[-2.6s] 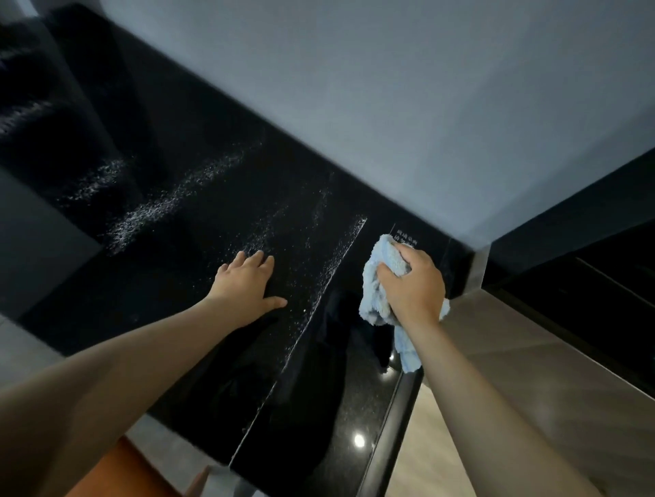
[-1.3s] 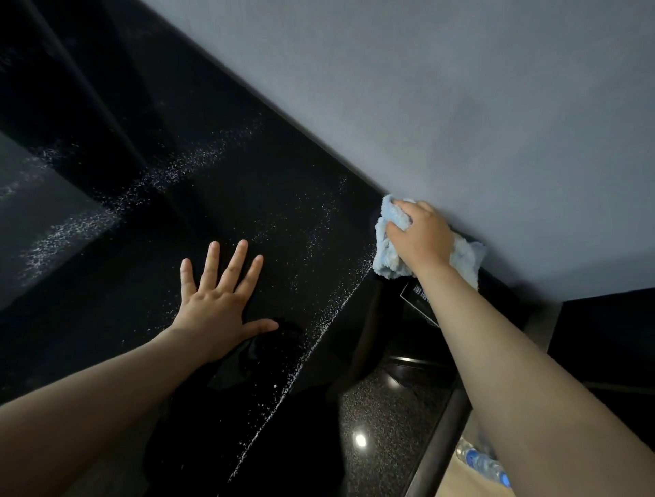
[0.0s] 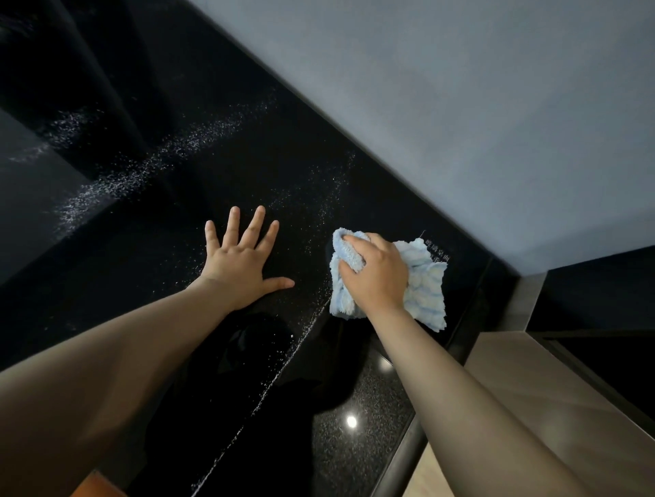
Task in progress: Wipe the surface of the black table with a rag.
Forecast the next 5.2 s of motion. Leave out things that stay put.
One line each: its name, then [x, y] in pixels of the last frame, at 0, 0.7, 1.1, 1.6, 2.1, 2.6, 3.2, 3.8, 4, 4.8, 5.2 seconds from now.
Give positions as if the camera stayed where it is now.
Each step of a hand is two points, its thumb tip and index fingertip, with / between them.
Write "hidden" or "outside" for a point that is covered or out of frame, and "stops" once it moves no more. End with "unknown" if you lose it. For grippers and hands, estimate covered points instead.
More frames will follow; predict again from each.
light blue rag: [387, 277] [365, 314] [349, 338] [322, 383] [293, 422] [265, 467] outside outside outside outside [328, 357]
left hand: [295, 279]/[275, 218] [217, 371]/[203, 290] [204, 389]/[193, 299] [202, 390]/[194, 300] [137, 446]/[122, 342] [124, 459]/[110, 355] [125, 453]/[111, 355] [124, 456]/[111, 356] [125, 456]/[112, 356] [123, 456]/[115, 350] [166, 347]/[160, 294]
right hand: [342, 261]/[347, 239] [318, 296]/[324, 271] [303, 319]/[309, 293] [272, 363]/[279, 332] [240, 404]/[248, 372] [213, 444]/[223, 409] [173, 485]/[194, 445] outside/[159, 490] outside outside/[229, 443] [313, 319]/[331, 280]

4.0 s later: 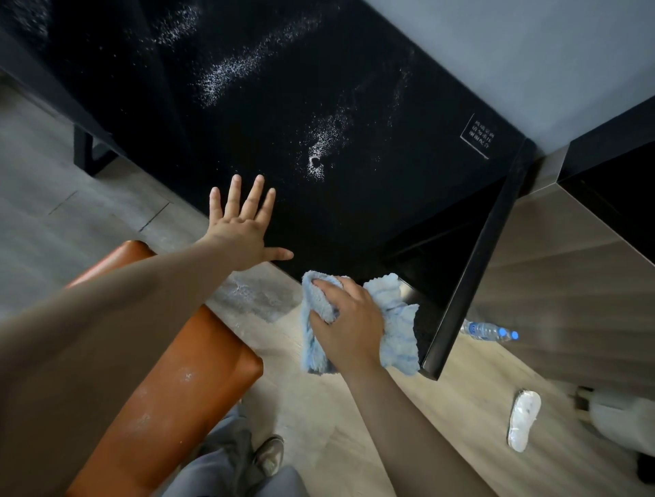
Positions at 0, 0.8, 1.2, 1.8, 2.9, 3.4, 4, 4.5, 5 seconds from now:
light blue rag: [358, 323] [413, 237] [458, 143] [475, 65] [447, 91] [439, 107] [425, 132] [413, 155] [401, 178]
left hand: [295, 251]/[270, 189] [298, 247]/[273, 183] [325, 165]/[305, 137] [364, 110]/[342, 70] [372, 115]/[344, 68] [369, 118]/[341, 71] [357, 111]/[340, 72] [327, 167]/[300, 106] [296, 205]/[280, 124]
right hand: [311, 310]/[317, 280] [399, 211]/[414, 180] [449, 115]/[459, 90] [465, 51]/[467, 33] [422, 74]/[423, 58] [407, 94]/[410, 76] [391, 120]/[394, 102] [375, 148]/[380, 127] [363, 167]/[366, 151]

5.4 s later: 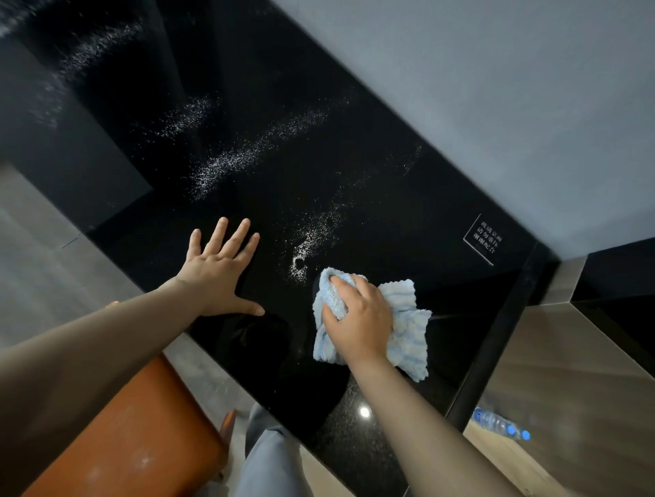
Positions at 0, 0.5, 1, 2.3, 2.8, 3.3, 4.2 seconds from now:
light blue rag: [369, 321] [347, 355] [321, 396] [326, 409] [422, 257] [459, 174] [440, 163]
left hand: [269, 313]/[257, 231] [236, 334]/[217, 262] [236, 331]/[219, 262] [236, 328]/[220, 264] [269, 251]/[260, 208] [327, 199]/[321, 163] [335, 195]/[327, 157]
right hand: [329, 302]/[333, 282] [301, 339]/[311, 312] [274, 373]/[289, 344] [311, 376]/[338, 339] [416, 231]/[431, 207] [453, 155]/[461, 137] [420, 144]/[423, 127]

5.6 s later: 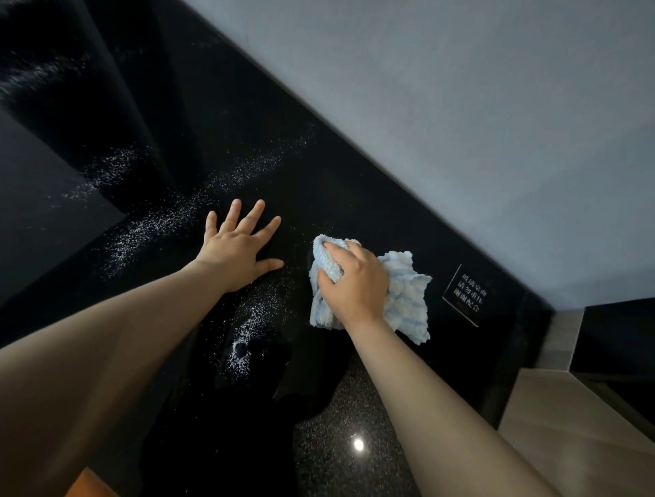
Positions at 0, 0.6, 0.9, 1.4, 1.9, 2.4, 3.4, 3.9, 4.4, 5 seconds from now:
light blue rag: [366, 287] [360, 302] [356, 311] [334, 346] [301, 399] [253, 473] outside outside [333, 326] [394, 199]
left hand: [283, 258]/[278, 212] [278, 257]/[274, 214] [262, 277]/[258, 230] [176, 398]/[176, 306] [162, 413]/[165, 316] [105, 449]/[111, 348] [97, 451]/[97, 350] [86, 442]/[95, 352] [178, 352]/[176, 286] [250, 277]/[246, 227]
right hand: [323, 271]/[328, 248] [312, 282]/[320, 263] [304, 294]/[313, 272] [280, 334]/[287, 306] [247, 386]/[254, 350] [190, 458]/[202, 415] outside outside/[132, 481] [321, 304]/[342, 264] [386, 181]/[382, 162]

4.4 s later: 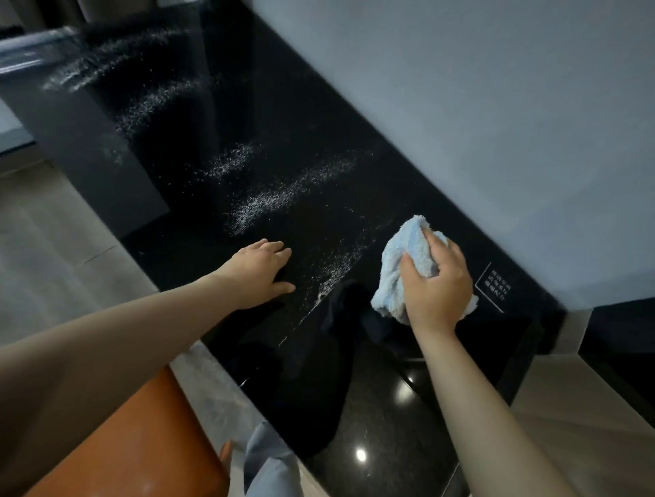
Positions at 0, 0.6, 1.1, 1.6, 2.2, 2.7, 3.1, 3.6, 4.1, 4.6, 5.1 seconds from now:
light blue rag: [412, 274] [444, 202] [433, 200] [429, 208] [409, 232] [396, 252] [380, 275] [355, 306] [326, 343] [301, 374] [261, 420]
left hand: [295, 286]/[290, 243] [333, 248]/[330, 211] [338, 241]/[330, 213] [338, 240]/[332, 212] [332, 248]/[330, 213] [299, 269]/[294, 228] [269, 298]/[262, 260] [235, 324]/[230, 274] [234, 323]/[231, 274] [225, 320]/[228, 279] [135, 393]/[139, 348]
right hand: [406, 257]/[423, 231] [440, 187]/[436, 174] [420, 182]/[422, 171] [405, 194]/[408, 179] [381, 218]/[384, 200] [363, 237]/[369, 220] [346, 260]/[352, 241] [318, 291]/[325, 271] [284, 330]/[292, 305] [253, 357]/[264, 327] [213, 407]/[219, 368]

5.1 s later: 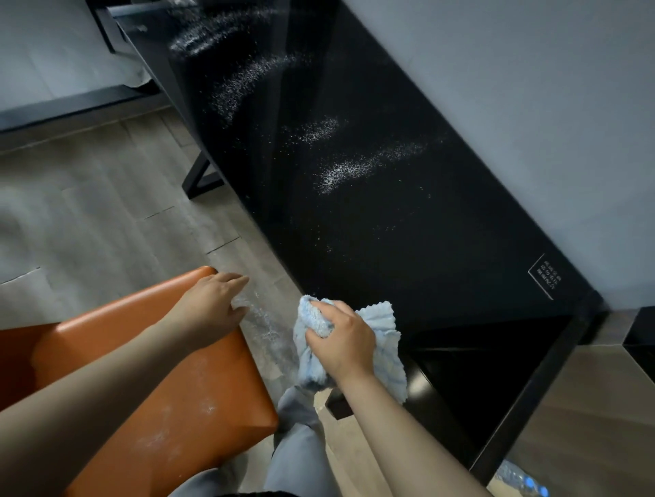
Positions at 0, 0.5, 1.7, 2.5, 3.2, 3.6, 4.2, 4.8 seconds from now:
light blue rag: [348, 344] [332, 368] hidden hidden hidden hidden outside outside
left hand: [249, 305]/[249, 271] [221, 344]/[210, 299] unknown
right hand: [309, 327]/[313, 298] [311, 344]/[319, 307] unknown

